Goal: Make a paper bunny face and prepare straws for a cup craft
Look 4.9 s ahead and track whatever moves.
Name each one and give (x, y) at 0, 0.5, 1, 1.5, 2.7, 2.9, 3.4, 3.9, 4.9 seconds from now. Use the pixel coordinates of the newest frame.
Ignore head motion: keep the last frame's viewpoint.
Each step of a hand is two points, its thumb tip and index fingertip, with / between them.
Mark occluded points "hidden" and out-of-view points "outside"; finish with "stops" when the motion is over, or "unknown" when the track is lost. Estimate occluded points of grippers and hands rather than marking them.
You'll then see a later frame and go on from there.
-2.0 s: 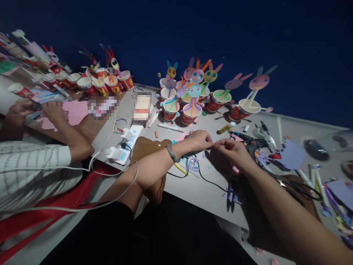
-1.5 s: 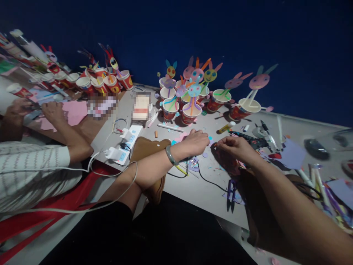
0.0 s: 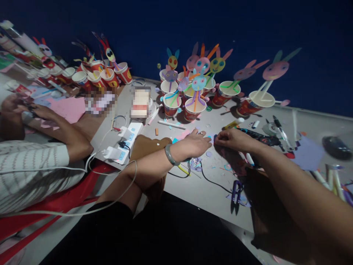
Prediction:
left hand: (202, 144)/(206, 149) (202, 144)/(206, 148) (201, 143)/(206, 149) (202, 143)/(206, 149) (203, 139)/(207, 143) (204, 138)/(207, 141) (206, 142)/(211, 145) (206, 143)/(209, 146) (209, 144)/(213, 145)
right hand: (215, 141)/(217, 144) (213, 142)/(218, 143) (224, 154)/(224, 156) (220, 151)/(213, 143) (226, 148)/(225, 145) (224, 148)/(225, 148) (224, 150)/(223, 151) (220, 151)/(215, 147) (222, 152)/(215, 147)

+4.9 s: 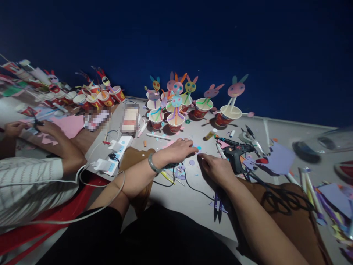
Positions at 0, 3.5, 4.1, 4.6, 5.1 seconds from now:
purple thread snips: (217, 205) (217, 205) (215, 201) (212, 190) (214, 175)
left hand: (190, 153)/(195, 154) (183, 154)/(185, 158) (182, 155)/(185, 159) (184, 156)/(188, 159) (185, 155)/(188, 158)
right hand: (204, 160)/(198, 156) (233, 210)/(229, 205) (226, 210)/(225, 209) (231, 193)/(223, 192) (225, 171)/(221, 170)

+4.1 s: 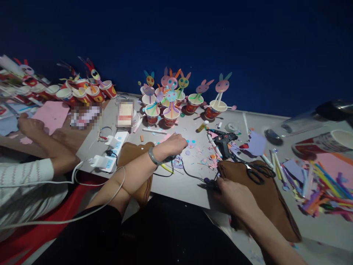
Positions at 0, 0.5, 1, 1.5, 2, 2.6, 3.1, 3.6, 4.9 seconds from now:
purple thread snips: (210, 184) (208, 175) (208, 162) hidden hidden hidden hidden hidden hidden
left hand: (179, 146)/(181, 150) (181, 147)/(184, 150) (181, 147)/(184, 149) (184, 152)/(186, 152) (183, 154)/(186, 152) (185, 156)/(186, 154) (183, 155)/(187, 153) stops
right hand: (219, 190)/(218, 190) (223, 175)/(217, 175) (217, 157)/(213, 157) (213, 131)/(204, 136) (208, 134)/(204, 137) (203, 144)/(207, 137) (208, 138)/(207, 135) (215, 134)/(213, 135) (197, 142)/(200, 143)

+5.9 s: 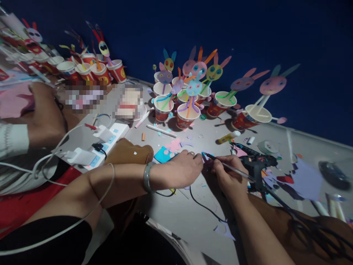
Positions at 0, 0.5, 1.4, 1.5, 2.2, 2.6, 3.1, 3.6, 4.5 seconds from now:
black-tipped pen with pale barrel: (228, 166) (228, 165) (228, 165) (228, 166) (228, 166) (229, 166) (229, 166) (232, 166) (238, 166)
right hand: (215, 159)/(216, 161) (215, 158)/(217, 159) (215, 158)/(216, 161) (215, 158)/(217, 161) (216, 159)/(218, 161) (218, 158)/(220, 161) (218, 159)/(220, 162) (220, 158)/(224, 162) (226, 161)/(228, 163)

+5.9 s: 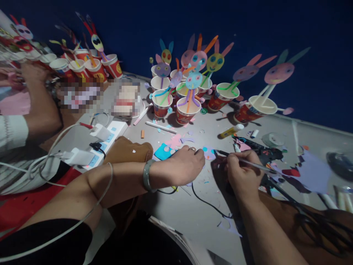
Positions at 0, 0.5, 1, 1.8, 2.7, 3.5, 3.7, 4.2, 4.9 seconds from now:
black-tipped pen with pale barrel: (242, 160) (242, 160) (245, 161) (245, 169) (229, 168) stops
right hand: (230, 155)/(231, 158) (232, 155)/(233, 158) (234, 156)/(235, 159) (230, 159)/(232, 157) (214, 157)/(216, 159) stops

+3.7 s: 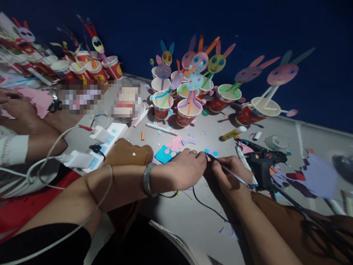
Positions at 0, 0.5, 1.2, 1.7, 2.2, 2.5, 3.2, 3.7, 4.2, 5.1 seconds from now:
black-tipped pen with pale barrel: (230, 172) (230, 172) (231, 171) (230, 171) (238, 171) (242, 172) (240, 171) (239, 171) (239, 171) (234, 173)
right hand: (214, 160)/(216, 163) (214, 160)/(215, 163) (215, 159)/(216, 163) (217, 159)/(219, 164) (225, 161)/(228, 165) (230, 162)/(233, 165) (226, 160)/(229, 164) (224, 160)/(227, 164) (226, 160)/(230, 165) (219, 160)/(221, 163)

